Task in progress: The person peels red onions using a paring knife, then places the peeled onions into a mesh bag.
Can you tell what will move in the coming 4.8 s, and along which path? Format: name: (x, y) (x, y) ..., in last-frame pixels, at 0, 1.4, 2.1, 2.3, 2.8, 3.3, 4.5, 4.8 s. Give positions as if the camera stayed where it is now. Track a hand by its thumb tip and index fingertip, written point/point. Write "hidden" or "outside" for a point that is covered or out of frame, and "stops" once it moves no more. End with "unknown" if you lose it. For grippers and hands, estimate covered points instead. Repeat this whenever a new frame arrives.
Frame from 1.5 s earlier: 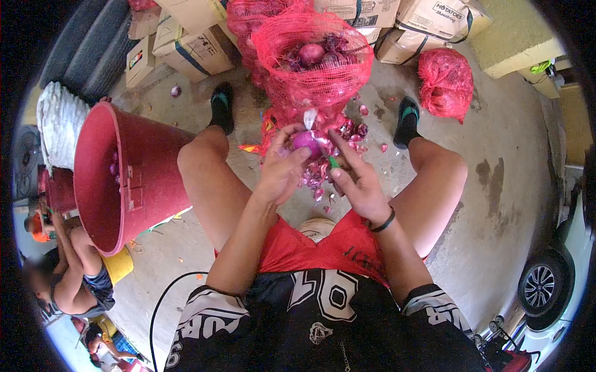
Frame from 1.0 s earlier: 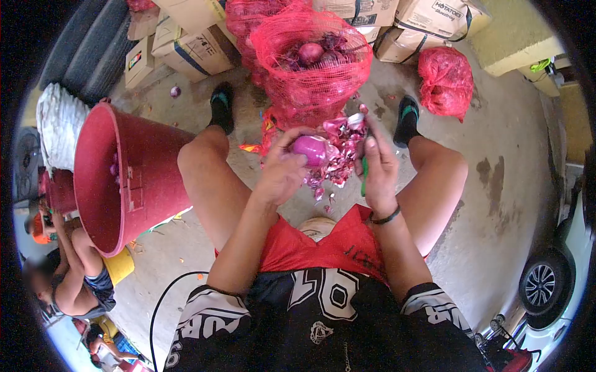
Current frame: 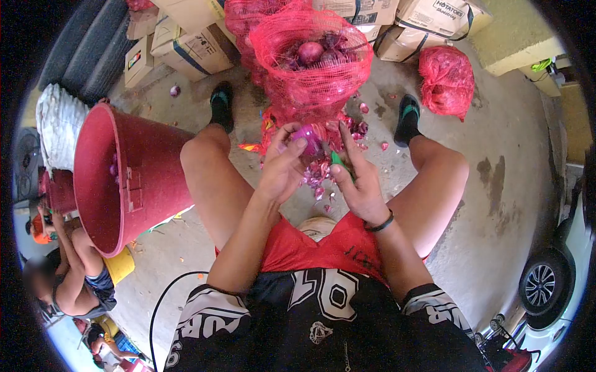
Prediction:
green-handled paring knife: (335, 158) (334, 163) (331, 162) (334, 159) (361, 160) (341, 151) (450, 169) hidden
large pinkish-red onion: (311, 52) (311, 52) (311, 52) (311, 52) (311, 52) (311, 52) (309, 49) (269, 26)
left hand: (301, 140)/(301, 125) (305, 144)/(304, 125) (304, 144)/(302, 123) (306, 145)/(304, 125) (294, 144)/(303, 122) (283, 129)/(302, 122) (312, 55)/(306, 36) (272, 37)/(255, 21)
right hand: (334, 166)/(346, 128) (331, 174)/(338, 132) (328, 167)/(330, 133) (332, 168)/(330, 138) (361, 147)/(358, 122) (340, 158)/(342, 137) (471, 144)/(468, 133) unknown

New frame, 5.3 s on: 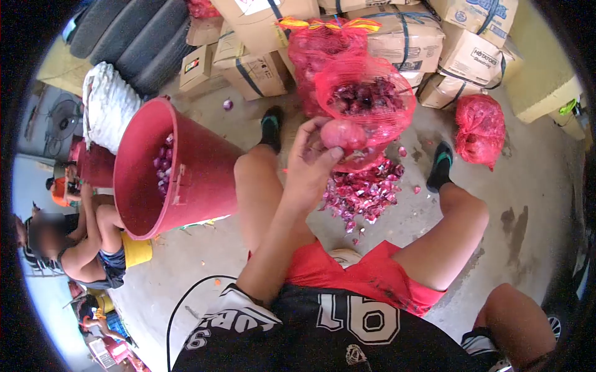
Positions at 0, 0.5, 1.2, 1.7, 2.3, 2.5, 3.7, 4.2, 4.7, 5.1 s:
green-handled paring knife: hidden hidden (494, 216) (373, 188) (372, 193) (372, 193) (396, 200) (390, 191) (368, 190) (369, 187)
large pinkish-red onion: (342, 136) (354, 145) (361, 162) (355, 171) (352, 180) (354, 183) (358, 180) (355, 172) stops
left hand: (342, 153)/(328, 122) (347, 160)/(341, 126) (363, 185)/(356, 131) (354, 188)/(352, 154) (347, 179)/(351, 164) (344, 176)/(354, 169) (356, 186)/(359, 165) (347, 176)/(348, 155) (356, 184)/(347, 162) (358, 182)/(348, 161)
right hand: (487, 270)/(502, 219) (480, 266)/(496, 219) (474, 201)/(485, 168) (370, 197)/(377, 165) (367, 200)/(370, 174) (367, 199)/(371, 174) (402, 180)/(390, 167) (396, 180)/(396, 167) (364, 198)/(374, 168) (370, 198)/(371, 173)

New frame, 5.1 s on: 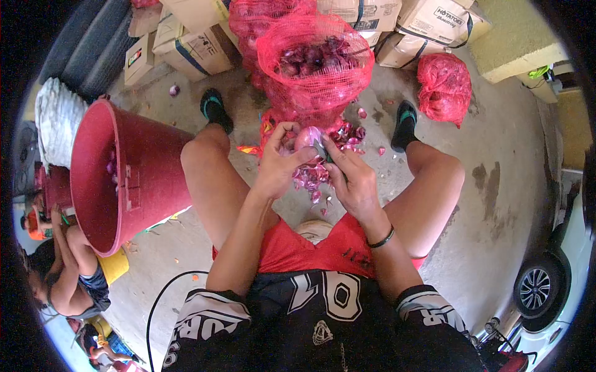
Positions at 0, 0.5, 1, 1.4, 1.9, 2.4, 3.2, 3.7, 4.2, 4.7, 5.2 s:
green-handled paring knife: (328, 156) (355, 165) (333, 156) (330, 154) (335, 178) (362, 164) (365, 151) (373, 146) (380, 152) (393, 155) (401, 154)
large pinkish-red onion: (310, 141) (312, 149) (309, 136) (310, 137) (308, 136) (312, 158) (316, 167) (318, 173) (307, 156) (302, 142) (289, 138)
left hand: (314, 152)/(301, 129) (304, 159)/(303, 128) (312, 149)/(299, 127) (316, 153)/(299, 131) (298, 142)/(300, 120) (296, 161)/(310, 132) (304, 156)/(323, 146) (312, 175)/(318, 145) (308, 160)/(308, 134) (290, 137)/(297, 128) (273, 133)/(278, 123)
right hand: (331, 168)/(329, 139) (358, 149)/(349, 131) (332, 163)/(342, 131) (327, 164)/(330, 133) (335, 170)/(320, 151) (369, 143)/(356, 126) (368, 138)/(366, 123) (374, 135)/(373, 125) (387, 134)/(383, 117) (407, 134)/(400, 121) (418, 137)/(413, 121)

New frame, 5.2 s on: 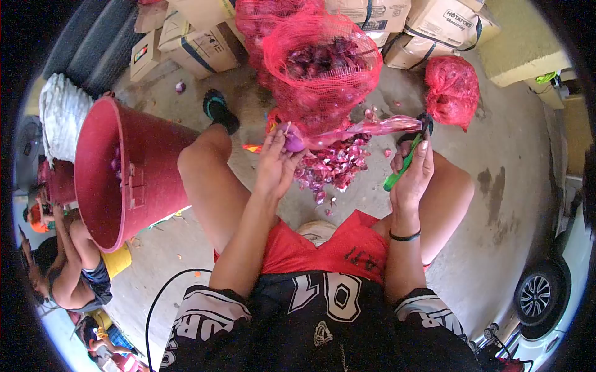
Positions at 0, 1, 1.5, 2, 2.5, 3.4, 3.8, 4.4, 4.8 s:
green-handled paring knife: (407, 160) (334, 160) (366, 168) (344, 156) (336, 157) (339, 156) (331, 158) (324, 166) (341, 162)
large pinkish-red onion: (294, 139) (312, 149) (318, 154) (310, 144) (314, 144) (166, 85) hidden hidden hidden
dark-skinned red onion: hidden hidden hidden hidden hidden hidden hidden (338, 54) (305, 102)
left hand: (278, 134)/(284, 124) (295, 137)/(305, 129) (302, 146)/(312, 134) (309, 149)/(306, 125) (318, 156)/(307, 131) (151, 91)/(152, 80) (276, 28)/(280, 19) (342, 65)/(338, 44) (274, 86)/(310, 88)
right hand: (425, 143)/(421, 126) (335, 166)/(338, 138) (372, 148)/(364, 129) (343, 161)/(344, 141) (335, 165)/(341, 143) (339, 165)/(340, 150) (332, 168)/(331, 151) (327, 174)/(324, 155) (341, 167)/(341, 150)

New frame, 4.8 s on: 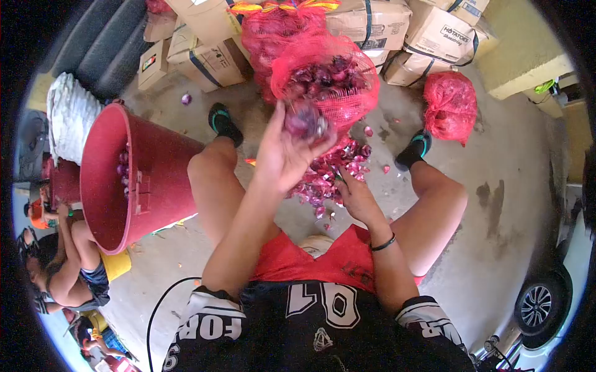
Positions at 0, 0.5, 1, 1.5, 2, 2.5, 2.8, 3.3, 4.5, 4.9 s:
green-handled paring knife: (339, 178) (340, 179) (337, 180) (340, 177) (343, 194) (372, 175) (337, 171) (334, 171) (358, 168) (335, 173)
dark-skinned red onion: (304, 122) (311, 162) (313, 170) (318, 173) (316, 162) (313, 167) (310, 157) (312, 157) (311, 161) (311, 164)
left hand: (276, 106)/(309, 108) (321, 176)/(312, 146) (315, 177)/(314, 155) (317, 177)/(317, 159) (312, 163)/(315, 144) (307, 176)/(310, 149) (314, 165)/(305, 147) (319, 166)/(307, 147) (312, 167)/(309, 144) (323, 177)/(310, 148)
right hand: (338, 182)/(339, 166) (338, 186)/(343, 163) (331, 187)/(336, 169) (337, 182)/(335, 165) (346, 181)/(332, 167) (382, 154)/(367, 154) (335, 178)/(341, 155) (333, 176)/(335, 152) (358, 169)/(363, 152) (330, 181)/(335, 163)

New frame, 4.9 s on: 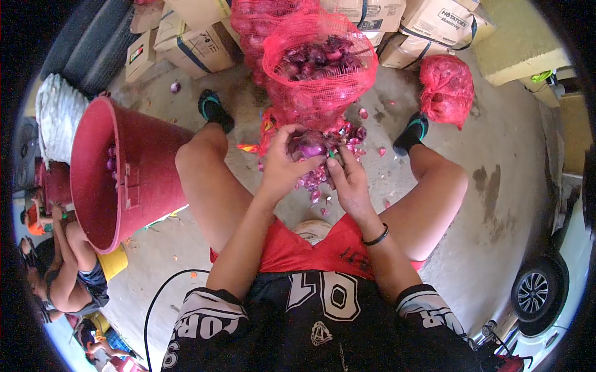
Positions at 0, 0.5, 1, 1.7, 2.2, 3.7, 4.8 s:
green-handled paring knife: (332, 155) (341, 158) (333, 167) (341, 159) (351, 182) (378, 162) (363, 167)
dark-skinned red onion: (307, 146) (309, 147) (305, 150) (317, 156) (319, 158) (315, 144) (315, 150)
left hand: (320, 159)/(306, 129) (319, 157)/(308, 132) (316, 158)/(307, 135) (320, 167)/(315, 137) (320, 174)/(317, 139) (313, 150)/(309, 129) (304, 147)/(312, 131)
right hand: (328, 163)/(332, 145) (337, 162)/(338, 147) (330, 176)/(333, 147) (343, 162)/(339, 146) (349, 169)/(349, 137) (384, 143)/(380, 125) (364, 151)/(364, 129)

